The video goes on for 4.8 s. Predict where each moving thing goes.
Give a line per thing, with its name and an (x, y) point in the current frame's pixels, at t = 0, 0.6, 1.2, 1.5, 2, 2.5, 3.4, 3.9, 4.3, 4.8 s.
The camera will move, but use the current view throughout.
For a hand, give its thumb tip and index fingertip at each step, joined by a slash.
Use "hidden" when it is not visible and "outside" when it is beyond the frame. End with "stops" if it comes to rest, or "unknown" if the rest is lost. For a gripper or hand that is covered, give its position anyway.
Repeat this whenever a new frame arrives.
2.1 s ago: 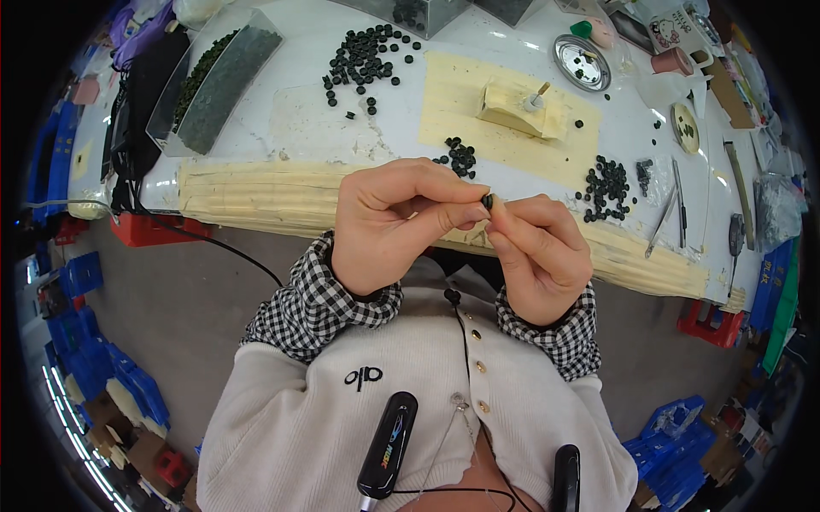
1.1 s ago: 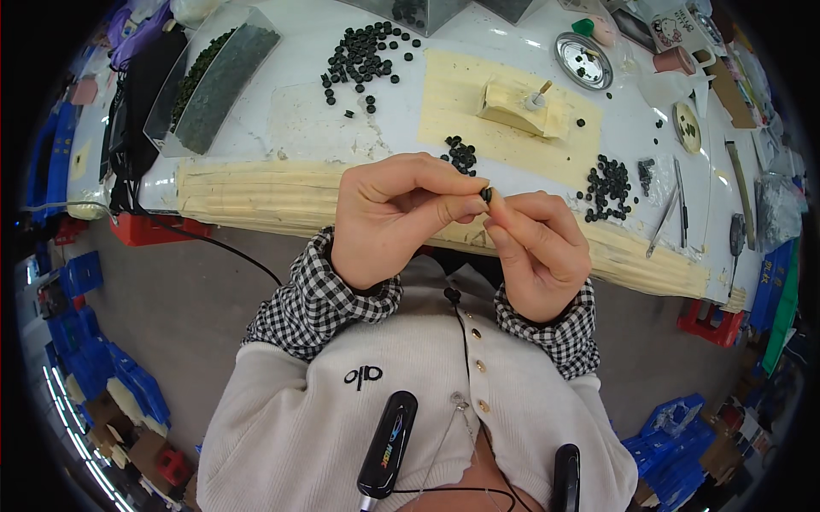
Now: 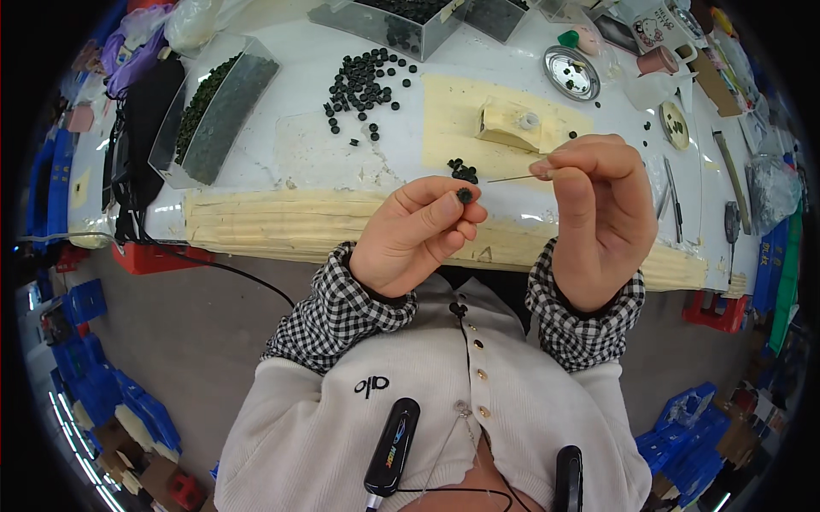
thin needle glue applicator: (523, 177) (506, 190) (505, 188) (540, 146) (535, 119) (540, 124) stops
right hand: (549, 169)/(558, 153) (524, 182)/(528, 169) (518, 183)/(523, 170) (598, 143)/(591, 139) (543, 118)/(555, 116) (514, 184)/(516, 164) (482, 226)/(475, 191) (482, 225)/(477, 193) (481, 227)/(477, 196) (481, 229)/(474, 200)

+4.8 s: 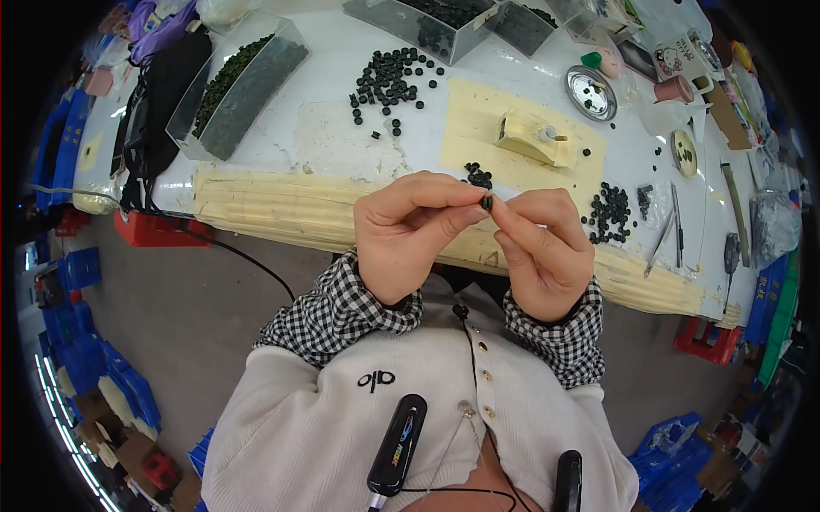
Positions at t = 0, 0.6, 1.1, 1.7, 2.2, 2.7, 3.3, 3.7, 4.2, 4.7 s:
small dark green model wheel: (487, 202) (485, 204) (484, 203) (485, 204) (485, 200) (483, 210) (485, 218) (487, 221) (488, 219) (484, 194)
left hand: (471, 218)/(477, 197) (468, 220)/(476, 197) (470, 220)/(473, 197) (469, 221)/(476, 198) (469, 216)/(476, 190) (462, 202)/(488, 213) (466, 209)/(490, 213) (467, 215)/(494, 215) (468, 211)/(495, 214) (456, 188)/(493, 194)
right hand: (492, 231)/(491, 201) (491, 234)/(490, 202) (490, 233)/(488, 200) (491, 234)/(488, 202) (492, 233)/(491, 201) (518, 247)/(520, 224) (517, 244)/(520, 220) (515, 245)/(518, 221) (513, 244)/(516, 221) (508, 248)/(508, 222)

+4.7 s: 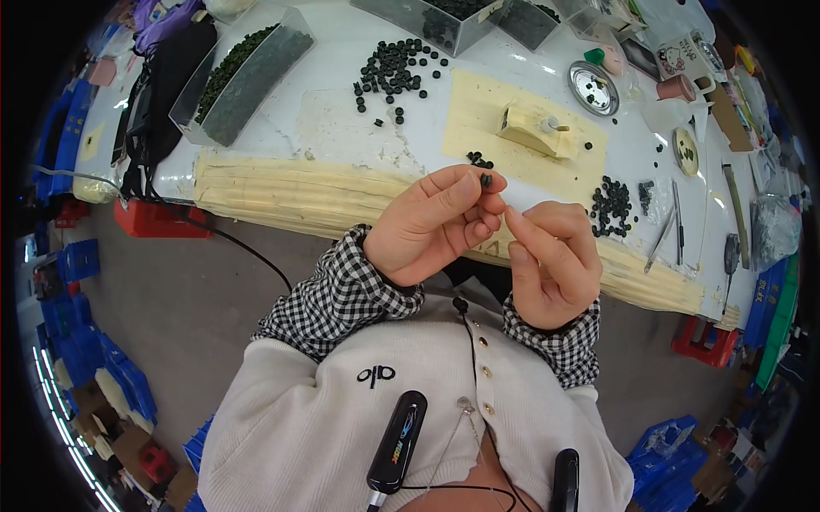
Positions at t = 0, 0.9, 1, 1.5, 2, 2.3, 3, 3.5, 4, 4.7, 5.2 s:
small dark green model wheel: (486, 180) (393, 119) stops
small dark green wheel half: hidden hidden hidden hidden (490, 187) (486, 189) (499, 209) (499, 203) (497, 204) (499, 202) (496, 209)
small dark green wheel half: hidden hidden hidden hidden (518, 199) (523, 199) (518, 200) (519, 193) (513, 203) (506, 201) (500, 210)
small dark green model wheel: (378, 123) (379, 101) stops
left hand: (458, 174)/(494, 181) (382, 130)/(381, 110) (407, 160)/(409, 145) (447, 177)/(447, 167) (473, 192)/(487, 176) (472, 196)/(490, 174) (487, 219)/(494, 196) (491, 215)/(498, 188) (487, 220)/(494, 192) (489, 212)/(497, 189) (477, 209)/(495, 198)
right hand: (509, 236)/(509, 208) (588, 221)/(593, 209) (587, 219)/(593, 211) (551, 221)/(555, 209) (523, 208)/(512, 190) (528, 206)/(517, 190) (519, 208)/(514, 195) (516, 209)/(518, 191) (513, 214)/(522, 199) (509, 226)/(511, 198) (501, 234)/(503, 207)

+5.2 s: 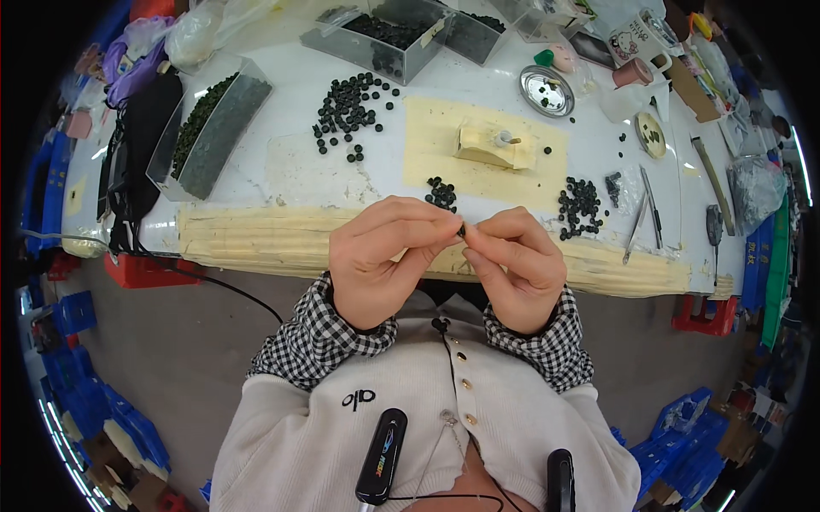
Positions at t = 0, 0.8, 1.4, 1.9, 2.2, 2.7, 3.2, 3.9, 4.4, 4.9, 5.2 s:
small dark green wheel half: (459, 230) (423, 223) (406, 209) (409, 205) (411, 203) (411, 197) (454, 204) (452, 188) stops
small dark green wheel half: (463, 230) (426, 224) (410, 210) (413, 207) (415, 204) (414, 197) (457, 205) (455, 188) stops
left hand: (441, 233)/(455, 220) (411, 234)/(419, 218) (398, 216)/(402, 200) (401, 217)/(405, 198) (404, 216)/(408, 198) (402, 207)/(407, 190) (440, 215)/(449, 199) (438, 201)/(447, 177) stops
right hand: (468, 252)/(464, 228) (435, 255)/(427, 223) (428, 238)/(416, 207) (431, 232)/(422, 204) (433, 229)/(424, 201) (431, 221)/(425, 198) (469, 236)/(464, 206) (468, 216)/(461, 183) (468, 216)/(463, 182) unknown

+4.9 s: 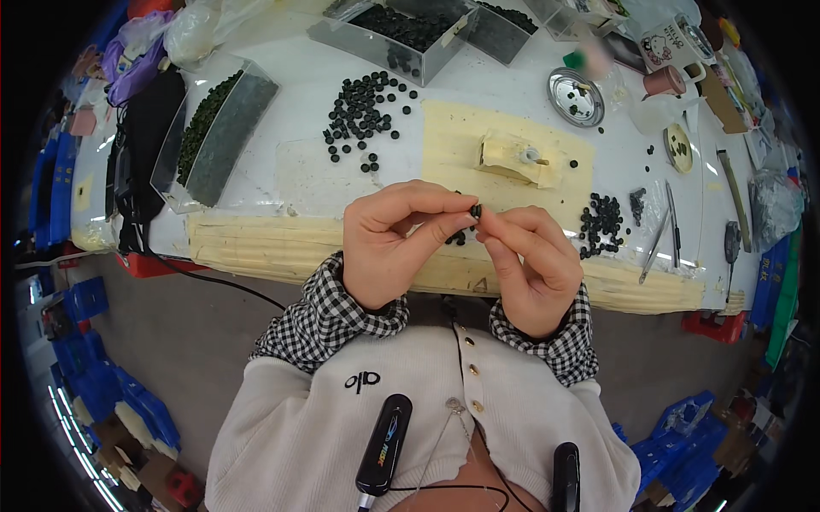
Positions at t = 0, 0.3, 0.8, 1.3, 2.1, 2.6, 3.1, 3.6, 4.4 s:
thin needle glue applicator: (539, 160) (539, 160) (539, 160) (539, 160) (533, 196) (509, 201) (508, 198) (549, 149) (543, 152)
small dark green wheel half: (474, 211) (475, 210) (475, 209) (476, 208) (467, 207) (470, 209) (470, 207) (457, 193) (459, 201)
small dark green wheel half: (478, 211) (478, 210) (479, 209) (480, 208) (469, 207) (472, 209) (473, 207) (460, 193) (463, 201)
left hand: (457, 222)/(467, 203) (458, 221)/(470, 201) (459, 219)/(472, 201) (462, 220)/(468, 200) (444, 205)/(470, 200) (446, 209)/(476, 202) (447, 207)/(476, 200) (446, 205)/(451, 185) (449, 212)/(450, 183)

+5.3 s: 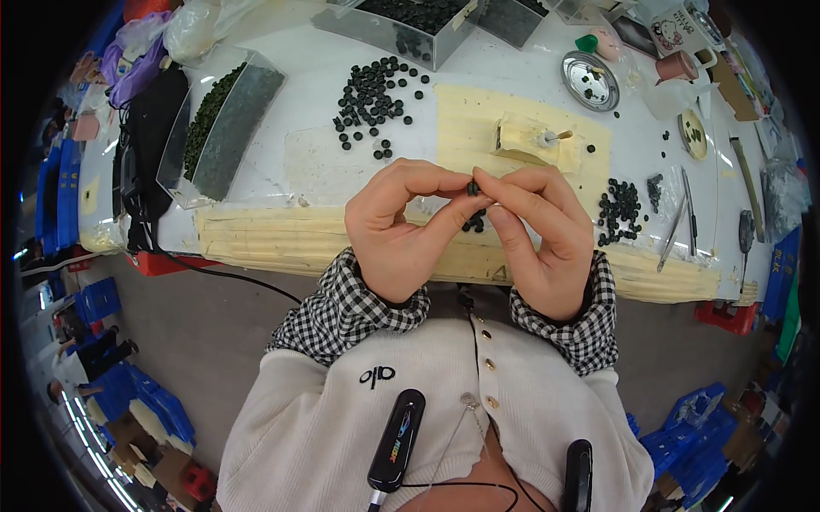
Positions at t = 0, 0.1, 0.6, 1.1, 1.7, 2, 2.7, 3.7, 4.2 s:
small dark green wheel half: hidden hidden hidden hidden hidden (464, 198) (483, 223) (486, 205) (489, 208)
small dark green wheel half: hidden hidden hidden hidden (598, 235) (565, 232) hidden hidden (518, 206)
left hand: (472, 203)/(458, 182) (471, 201)/(457, 181) (469, 205)/(459, 183) (384, 152)/(379, 131) (445, 199)/(446, 186) (452, 201)/(456, 188) (467, 228)/(469, 207) (469, 207)/(490, 190) (474, 214)/(487, 192)

